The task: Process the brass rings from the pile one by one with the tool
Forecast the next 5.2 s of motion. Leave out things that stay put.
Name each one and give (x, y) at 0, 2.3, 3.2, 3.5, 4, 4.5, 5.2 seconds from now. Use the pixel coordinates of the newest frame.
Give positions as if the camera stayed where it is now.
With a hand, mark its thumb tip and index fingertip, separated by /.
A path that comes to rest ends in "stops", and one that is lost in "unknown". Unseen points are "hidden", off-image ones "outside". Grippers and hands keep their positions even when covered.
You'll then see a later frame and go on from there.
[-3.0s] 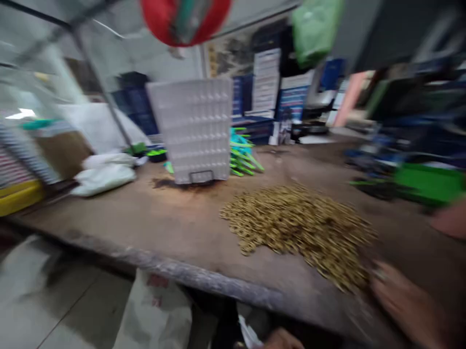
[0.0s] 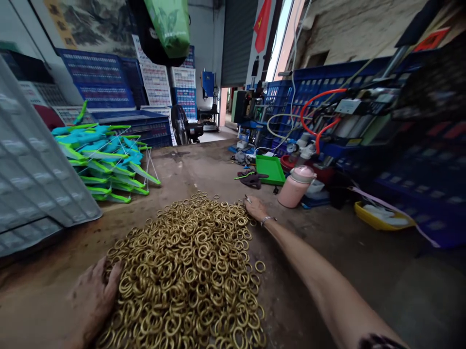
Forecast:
small cutter with white-wrapped handle: (247, 199) (204, 188) (262, 315) (228, 320) (269, 251) (249, 255) outside
pile of brass rings: (186, 271) (190, 259) (186, 287) (184, 290) (189, 271) (188, 275) (189, 299)
right hand: (246, 199)/(245, 205) (206, 196)/(198, 197) (262, 321)/(249, 294) (230, 333)/(220, 303) (271, 259)/(261, 245) (247, 261)/(239, 247) outside/(250, 346)

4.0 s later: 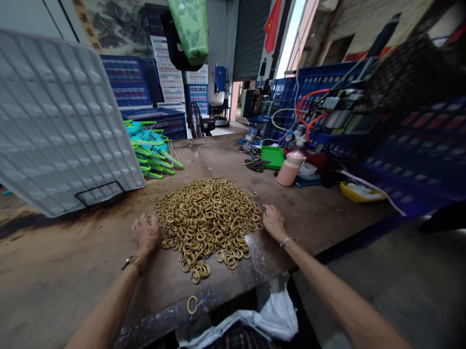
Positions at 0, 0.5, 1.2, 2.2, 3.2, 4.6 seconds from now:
small cutter with white-wrapped handle: (264, 209) (249, 210) (250, 257) (252, 263) (242, 277) (230, 290)
small bunch of brass rings: hidden hidden hidden hidden (232, 287) (247, 340)
right hand: (265, 214)/(259, 206) (248, 212)/(242, 205) (247, 261)/(246, 253) (242, 261)/(239, 264) (231, 279)/(232, 287) (237, 296)/(229, 289)

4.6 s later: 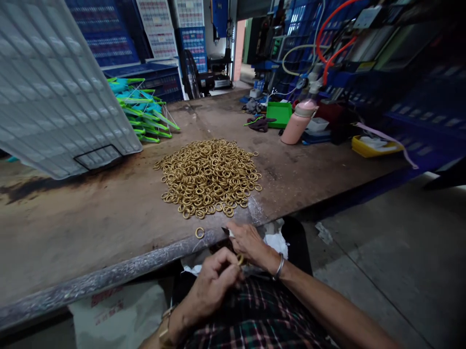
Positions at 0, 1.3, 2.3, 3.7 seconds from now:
small cutter with white-wrapped handle: (228, 232) (225, 221) (222, 223) (199, 217)
small bunch of brass rings: (240, 260) hidden hidden (186, 247)
brass ring: (199, 233) (212, 225) (212, 230) hidden
left hand: (236, 265)/(237, 275) (206, 228)/(207, 230) (210, 231)/(212, 238) (188, 234)/(186, 234)
right hand: (234, 235)/(227, 231) (215, 218)/(211, 221) (214, 221)/(213, 230) (205, 224)/(203, 214)

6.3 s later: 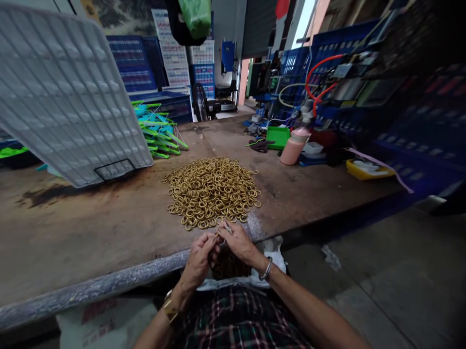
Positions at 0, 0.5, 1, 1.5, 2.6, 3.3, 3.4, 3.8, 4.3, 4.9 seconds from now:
small cutter with white-wrapped handle: (229, 228) (222, 240) (221, 235) (210, 228) (223, 229) (216, 244) (216, 244) (214, 239) (207, 224) (211, 222)
small bunch of brass rings: (217, 238) (216, 243) (216, 243) (195, 254) (212, 239) (210, 239) (210, 239) (210, 244) (195, 257) (192, 251)
left hand: (215, 235)/(216, 244) (215, 238)/(216, 246) (214, 241)/(216, 253) (198, 236)/(199, 241) (213, 239)/(215, 244) (211, 237)/(211, 244) (211, 238)/(211, 244) (212, 241)/(211, 253) (199, 239)/(200, 244) (196, 232)/(196, 237)
right hand: (220, 228)/(217, 235) (225, 243)/(218, 245) (226, 239)/(219, 233) (218, 231)/(213, 227) (214, 233)/(216, 238) (220, 247)/(214, 247) (220, 247)/(214, 246) (221, 241)/(216, 237) (212, 227)/(210, 222) (216, 226)/(213, 222)

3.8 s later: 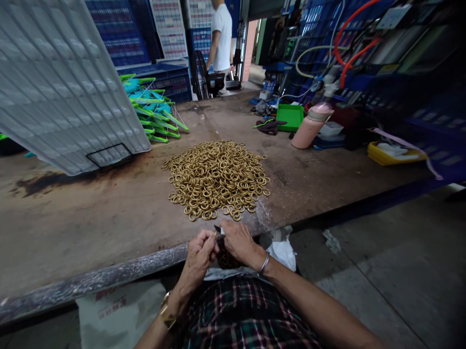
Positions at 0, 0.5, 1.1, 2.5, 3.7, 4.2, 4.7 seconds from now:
small cutter with white-wrapped handle: (220, 230) (212, 214) (216, 212) (224, 223) (221, 232) (216, 218) (214, 213)
small bunch of brass rings: (216, 238) (200, 251) (197, 244) (212, 233) (213, 232) (202, 254) (191, 246)
left hand: (219, 235)/(218, 247) (204, 233)/(205, 237) (201, 225)/(201, 229) (214, 228)/(214, 236) (212, 230)/(211, 238) (203, 235)/(205, 245) (195, 232)/(195, 233)
right hand: (227, 232)/(221, 228) (217, 218)/(215, 212) (222, 216)/(218, 211) (214, 225)/(217, 232) (224, 236)/(216, 236) (219, 224)/(215, 219) (214, 218)/(210, 215)

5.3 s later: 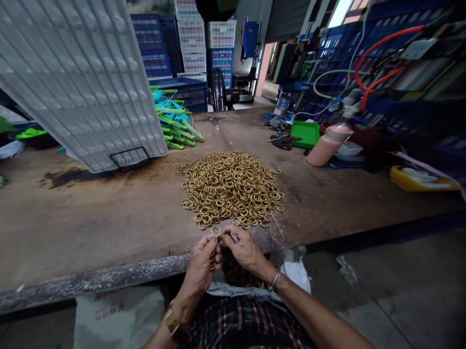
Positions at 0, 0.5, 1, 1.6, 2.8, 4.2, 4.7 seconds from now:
small cutter with white-wrapped handle: (234, 237) (236, 232) (226, 245) (218, 234) (210, 244) (235, 241) (238, 236)
small bunch of brass rings: (213, 260) (219, 258) (220, 249) (201, 272) (180, 258) (215, 253) (227, 249)
brass ring: (216, 231) (216, 231) (216, 231) (212, 232) hidden (227, 243) (232, 243)
left hand: (217, 237)/(217, 240) (224, 242)/(223, 249) (221, 240)/(221, 248) (205, 248)/(207, 258) (186, 238)/(185, 237) (228, 247)/(227, 249) (229, 243)/(227, 251)
right hand: (224, 235)/(221, 238) (227, 231)/(225, 240) (230, 250)/(222, 246) (219, 235)/(219, 231) (213, 248)/(211, 242) (227, 237)/(231, 247) (230, 237)/(231, 246)

